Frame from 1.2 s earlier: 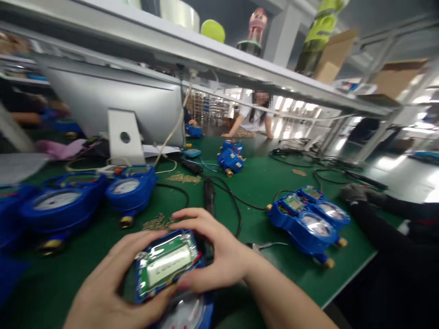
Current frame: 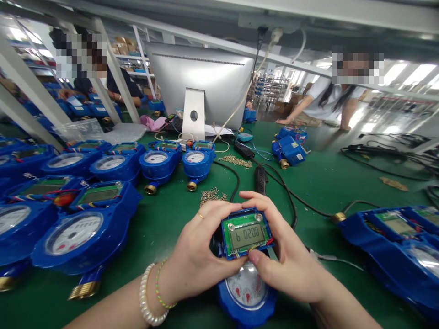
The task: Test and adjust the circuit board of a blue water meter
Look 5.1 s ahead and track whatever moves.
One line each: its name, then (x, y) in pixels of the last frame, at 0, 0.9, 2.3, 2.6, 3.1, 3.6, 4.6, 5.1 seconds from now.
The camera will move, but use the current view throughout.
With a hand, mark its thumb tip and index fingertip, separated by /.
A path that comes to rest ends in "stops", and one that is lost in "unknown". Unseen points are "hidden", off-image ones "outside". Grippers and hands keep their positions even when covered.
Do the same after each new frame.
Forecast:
water meter LCD circuit board in blue casing: (246, 233) (245, 233) (237, 224) (236, 223) (238, 223) (248, 233) (254, 224) (259, 221)
left hand: (244, 248)/(243, 208) (244, 248)/(240, 205) (233, 233)/(231, 201) (229, 229)/(227, 200) (231, 233)/(229, 197) (252, 258)/(236, 196) (229, 238)/(231, 197) (235, 229)/(233, 204)
right hand: (253, 254)/(244, 208) (253, 250)/(243, 203) (249, 242)/(242, 241) (249, 246)/(242, 241) (246, 242)/(240, 241) (236, 267)/(229, 203) (242, 242)/(243, 204) (245, 236)/(249, 198)

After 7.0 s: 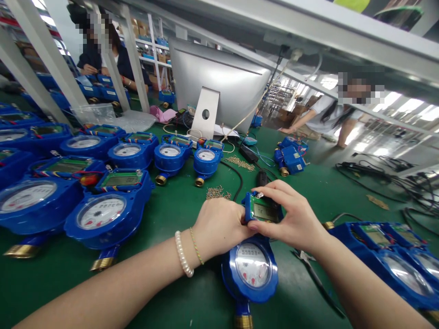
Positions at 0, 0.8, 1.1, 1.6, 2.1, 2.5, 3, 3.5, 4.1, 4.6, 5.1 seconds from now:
water meter LCD circuit board in blue casing: (263, 210) (256, 215) (255, 214) (255, 214) (256, 213) (257, 210) (255, 215) (253, 217) stops
left hand: (263, 225)/(238, 232) (242, 218)/(237, 221) (238, 217)/(236, 221) (242, 229)/(230, 230) (255, 228)/(233, 223) (255, 223)/(236, 216) (241, 217)/(234, 217) (232, 218)/(234, 219) (233, 212)/(235, 209) (230, 210)/(232, 212) (231, 214)/(233, 210)
right hand: (250, 224)/(253, 193) (247, 229)/(245, 200) (245, 228)/(244, 202) (245, 227)/(244, 201) (246, 226)/(246, 201) (246, 223)/(245, 198) (243, 227)/(243, 202) (242, 232)/(242, 205) stops

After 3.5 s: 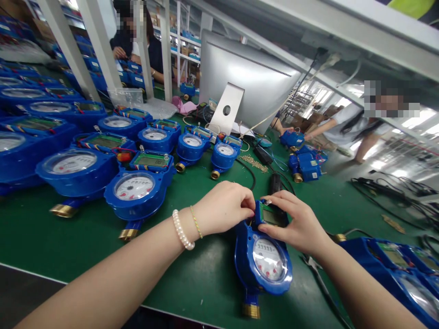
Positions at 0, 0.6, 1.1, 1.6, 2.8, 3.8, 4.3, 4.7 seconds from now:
left hand: (251, 212)/(253, 214) (253, 207)/(257, 205) (250, 205)/(252, 207) (252, 209)/(255, 205) (243, 206)/(250, 212) (261, 228)/(263, 206) (248, 226)/(262, 202) (249, 227)/(264, 202)
right hand: (259, 227)/(261, 202) (261, 227)/(262, 202) (259, 228)/(261, 202) (259, 227)/(261, 202) (271, 214)/(259, 199) (294, 230)/(279, 207) (290, 233)/(276, 209) (288, 231)/(276, 208)

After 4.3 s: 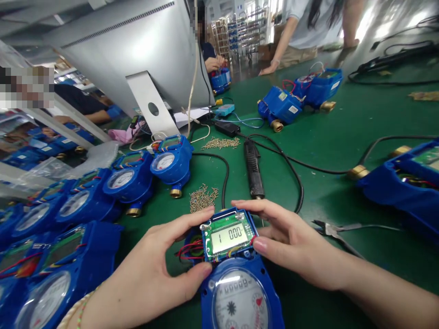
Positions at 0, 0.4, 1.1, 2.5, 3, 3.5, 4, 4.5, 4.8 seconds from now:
left hand: (205, 258)/(212, 212) (208, 258)/(214, 210) (223, 262)/(223, 217) (229, 262)/(223, 218) (219, 267)/(221, 217) (218, 264)/(220, 217) (229, 262)/(222, 219) (226, 262)/(221, 218) (226, 264)/(222, 220)
right hand: (254, 244)/(235, 208) (253, 241)/(235, 205) (264, 260)/(246, 243) (260, 263)/(232, 261) (260, 265)/(230, 260) (256, 263)/(241, 253) (260, 264)/(242, 261) (261, 266)/(234, 262) (258, 264)/(228, 260)

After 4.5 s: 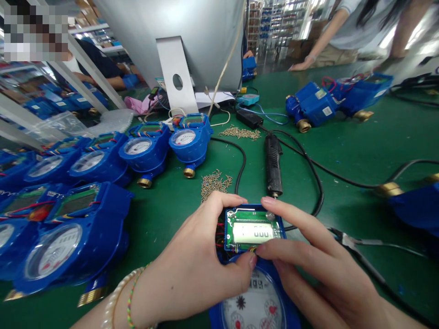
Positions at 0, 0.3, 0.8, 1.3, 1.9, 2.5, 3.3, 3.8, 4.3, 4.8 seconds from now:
cutting pliers with dark green handles: (357, 246) (357, 246) (357, 246) (357, 246) (370, 262) (364, 257) (355, 249) (311, 236) (280, 238) (278, 239)
right hand: (288, 261)/(261, 252) (284, 259)/(255, 248) (285, 260)/(256, 248) (286, 263)/(263, 259) (386, 300)/(388, 293) unknown

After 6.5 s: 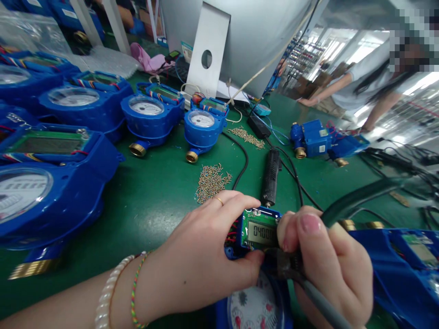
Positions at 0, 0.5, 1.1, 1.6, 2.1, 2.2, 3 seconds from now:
cutting pliers with dark green handles: (302, 263) (301, 266) (306, 273) (299, 272) (297, 280) (303, 294) (293, 279)
right hand: (304, 222)/(290, 252) (317, 222)/(299, 258) (344, 243)/(304, 266) (333, 241)/(299, 265) (323, 248)/(295, 274) (328, 251)/(299, 280) (334, 256)/(297, 270)

